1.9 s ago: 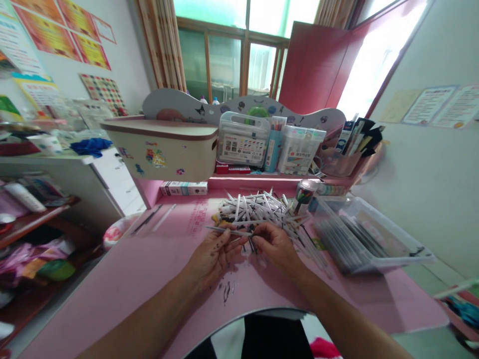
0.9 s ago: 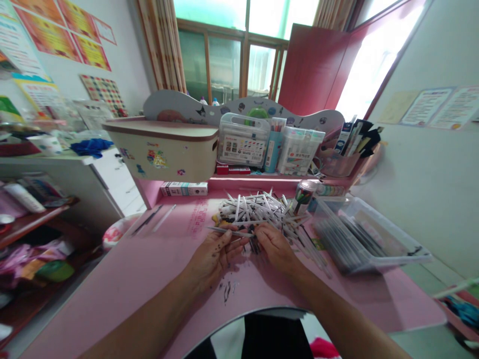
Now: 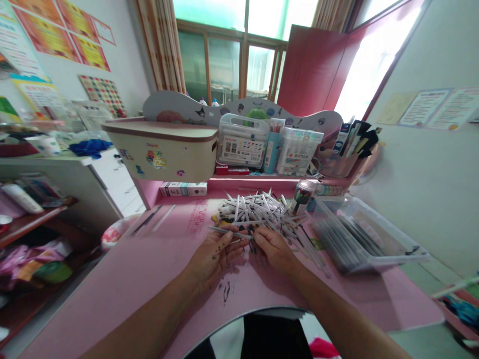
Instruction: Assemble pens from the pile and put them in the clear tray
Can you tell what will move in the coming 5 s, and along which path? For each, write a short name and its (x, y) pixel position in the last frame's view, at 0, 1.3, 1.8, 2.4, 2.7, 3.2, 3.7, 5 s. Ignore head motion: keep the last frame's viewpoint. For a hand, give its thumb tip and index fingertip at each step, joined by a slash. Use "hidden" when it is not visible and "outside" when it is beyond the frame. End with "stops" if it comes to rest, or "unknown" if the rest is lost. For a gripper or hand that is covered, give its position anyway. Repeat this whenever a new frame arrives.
white pen: (231, 233) (220, 232) (216, 234) (211, 243) (215, 242) (224, 245) (239, 243) (244, 237)
translucent pen cap: hidden hidden hidden hidden hidden (243, 211) (256, 218) (256, 225)
left hand: (236, 234)/(234, 230) (218, 225)/(224, 228) (213, 226)/(217, 230) (217, 224)/(221, 230) (223, 227)/(230, 227) (232, 234)/(234, 232) (246, 243)/(247, 239) (249, 243)/(256, 236)
right hand: (255, 234)/(258, 248) (274, 228)/(270, 230) (260, 240)/(254, 237) (265, 210)/(260, 211) (245, 216)/(241, 218) (249, 212)/(246, 210) (257, 222)/(258, 222) (253, 228)/(251, 227)

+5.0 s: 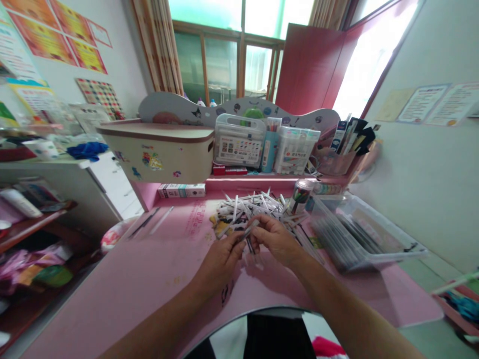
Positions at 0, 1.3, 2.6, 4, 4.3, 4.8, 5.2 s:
black ink refill: hidden hidden hidden (267, 242) (262, 251) (254, 254) (249, 256)
left hand: (246, 243)/(253, 237) (235, 238)/(235, 225) (228, 232)/(228, 235) (227, 231)/(226, 232) stops
right hand: (249, 229)/(248, 228) (296, 237)/(295, 243) (267, 241)/(267, 242) (280, 251)/(279, 253) (283, 266)/(282, 264) (281, 269)/(281, 266) (271, 259)/(272, 259)

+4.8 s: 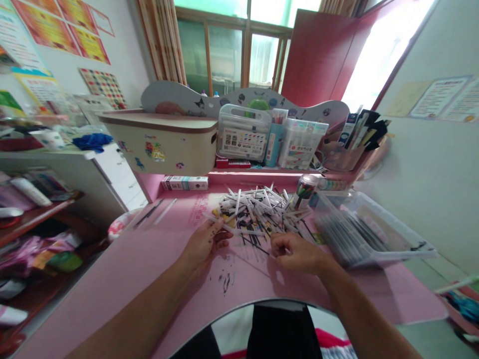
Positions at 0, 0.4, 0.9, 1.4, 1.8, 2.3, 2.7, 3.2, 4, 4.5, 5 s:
white pen: (221, 224) (222, 225) (227, 232) (216, 223) (227, 227) stops
black ink refill: (257, 247) (251, 249) (248, 243) hidden hidden hidden hidden hidden hidden hidden hidden
right hand: (283, 263)/(283, 260) (274, 253)/(274, 252) (262, 255)/(261, 257) (269, 235)/(266, 240) (270, 230)/(267, 231) (265, 238)/(266, 233) (251, 230)/(253, 225) (250, 230)/(253, 225) (253, 225)/(253, 234) (252, 229)/(253, 235) (250, 229)/(252, 241)

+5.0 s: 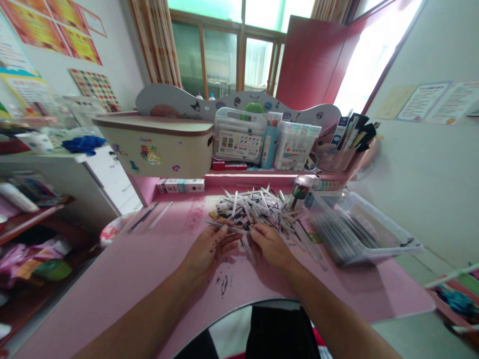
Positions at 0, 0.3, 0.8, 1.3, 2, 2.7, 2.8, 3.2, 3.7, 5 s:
white pen: (227, 227) (223, 226) (227, 238) (234, 245) (241, 236) (259, 223) (300, 204) (363, 216) hidden hidden
translucent pen cap: hidden hidden hidden (271, 226) (249, 220) hidden hidden hidden hidden hidden
left hand: (230, 226)/(230, 225) (226, 224)/(227, 224) (234, 228)/(234, 230) (242, 237)/(244, 239) unknown
right hand: (247, 231)/(250, 242) (268, 223)/(267, 226) (290, 240)/(284, 235) (272, 229)/(270, 227) (247, 218)/(249, 219) (275, 208)/(274, 209) (317, 191)/(315, 190) (352, 192)/(355, 190) (338, 196)/(331, 187) (241, 244)/(241, 250)

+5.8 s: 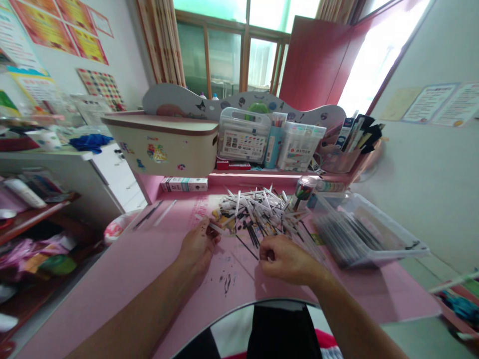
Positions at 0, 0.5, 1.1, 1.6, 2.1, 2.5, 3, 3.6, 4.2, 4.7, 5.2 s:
white pen: (213, 225) (213, 226) (226, 231) (216, 223) (219, 222) (218, 221) (219, 220) (220, 221) (220, 222) (221, 221) (222, 225)
black ink refill: (247, 247) (243, 250) (238, 240) hidden hidden hidden hidden hidden hidden hidden hidden
left hand: (210, 219)/(213, 221) (210, 219)/(212, 221) (221, 221)/(224, 224) (212, 219)/(217, 220) (218, 219)/(221, 217) (218, 219)/(221, 216) (221, 218)/(224, 216) (222, 219)/(225, 216) (224, 219)/(225, 217) (225, 220)/(226, 217) (220, 220)/(224, 221)
right hand: (267, 265)/(262, 267) (263, 268)/(259, 271) (246, 242)/(247, 246) (242, 227)/(241, 230) (244, 218)/(240, 217) (240, 223)/(239, 221) (243, 219)/(241, 228) (242, 226)/(242, 223) (243, 224)/(243, 226) (243, 226)/(243, 228) (285, 208)/(282, 210)

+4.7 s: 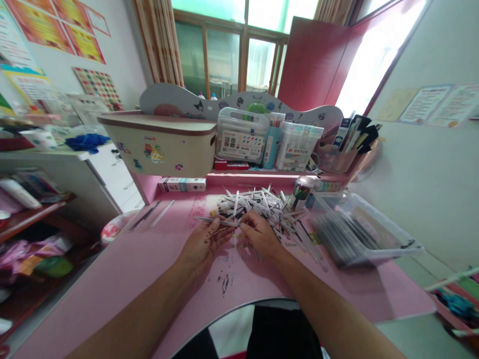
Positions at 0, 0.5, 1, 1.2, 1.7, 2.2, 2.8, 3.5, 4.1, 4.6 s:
white pen: (219, 221) (220, 225) (220, 226) (221, 227) (223, 228) (238, 250) (243, 249) (248, 241) (363, 181) (345, 213)
translucent pen cap: hidden hidden hidden hidden hidden (260, 221) (258, 224) (255, 233) hidden hidden
left hand: (223, 220)/(224, 217) (218, 220)/(222, 221) (218, 220)/(222, 224) (218, 221)/(223, 225) (224, 222)/(225, 225) (248, 245)/(251, 243) (253, 253)/(255, 255) (251, 245)/(248, 250) (247, 239)/(240, 217) (243, 239)/(237, 217)
right hand: (241, 226)/(241, 228) (282, 208)/(280, 210) (271, 230)/(268, 233) (270, 231)/(265, 232) (269, 231)/(262, 227) (263, 219)/(265, 218) (259, 218)/(262, 216) (253, 231)/(254, 234) (380, 178)/(380, 172) (334, 208)/(335, 204)

